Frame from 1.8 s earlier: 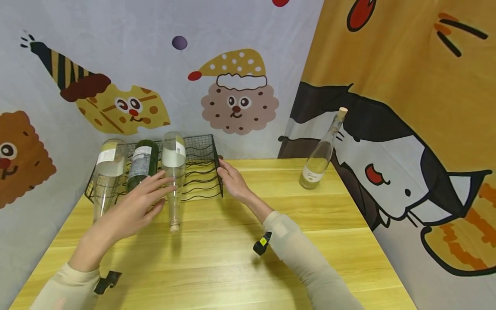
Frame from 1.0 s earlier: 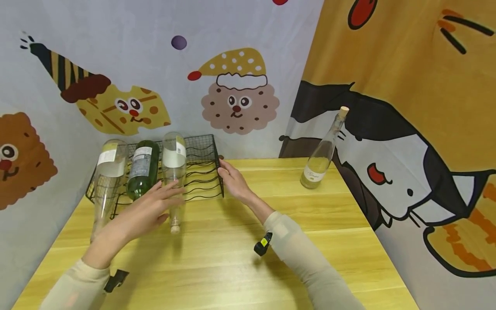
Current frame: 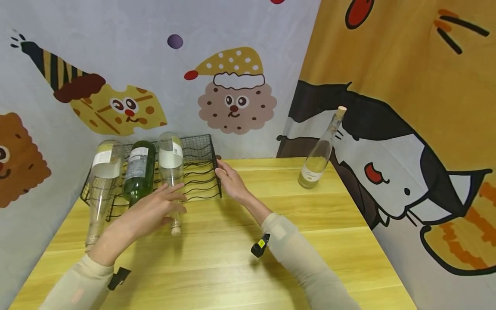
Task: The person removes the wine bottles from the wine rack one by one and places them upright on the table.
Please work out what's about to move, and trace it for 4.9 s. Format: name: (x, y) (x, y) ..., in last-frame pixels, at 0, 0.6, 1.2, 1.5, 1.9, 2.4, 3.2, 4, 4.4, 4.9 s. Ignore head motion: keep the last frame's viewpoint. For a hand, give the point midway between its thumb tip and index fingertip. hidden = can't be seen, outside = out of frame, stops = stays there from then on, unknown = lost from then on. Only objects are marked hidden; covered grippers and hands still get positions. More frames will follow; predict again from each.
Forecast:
clear glass bottle with cork and white label: (171, 172) (172, 171) (176, 172) (175, 170) (175, 164) (172, 160) (171, 156) (168, 156) (169, 164) (176, 177)
left hand: (178, 218) (182, 217) (186, 213) (185, 206) (183, 194) (173, 178) (167, 160) (158, 154) (158, 162) (159, 174)

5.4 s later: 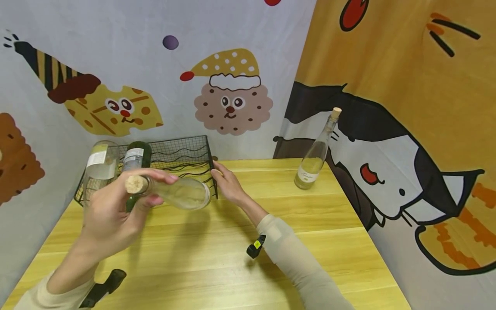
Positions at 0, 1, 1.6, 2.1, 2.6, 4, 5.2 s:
clear glass bottle with cork and white label: (178, 192) (207, 220) (208, 223) (210, 221) (211, 218) stops
left hand: (164, 187) (206, 202) (208, 205) (213, 195) (214, 186) (214, 181) (162, 167)

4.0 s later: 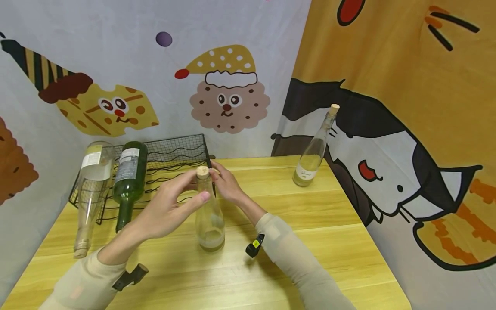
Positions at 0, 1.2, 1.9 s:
left hand: (210, 181) (156, 168) (111, 160)

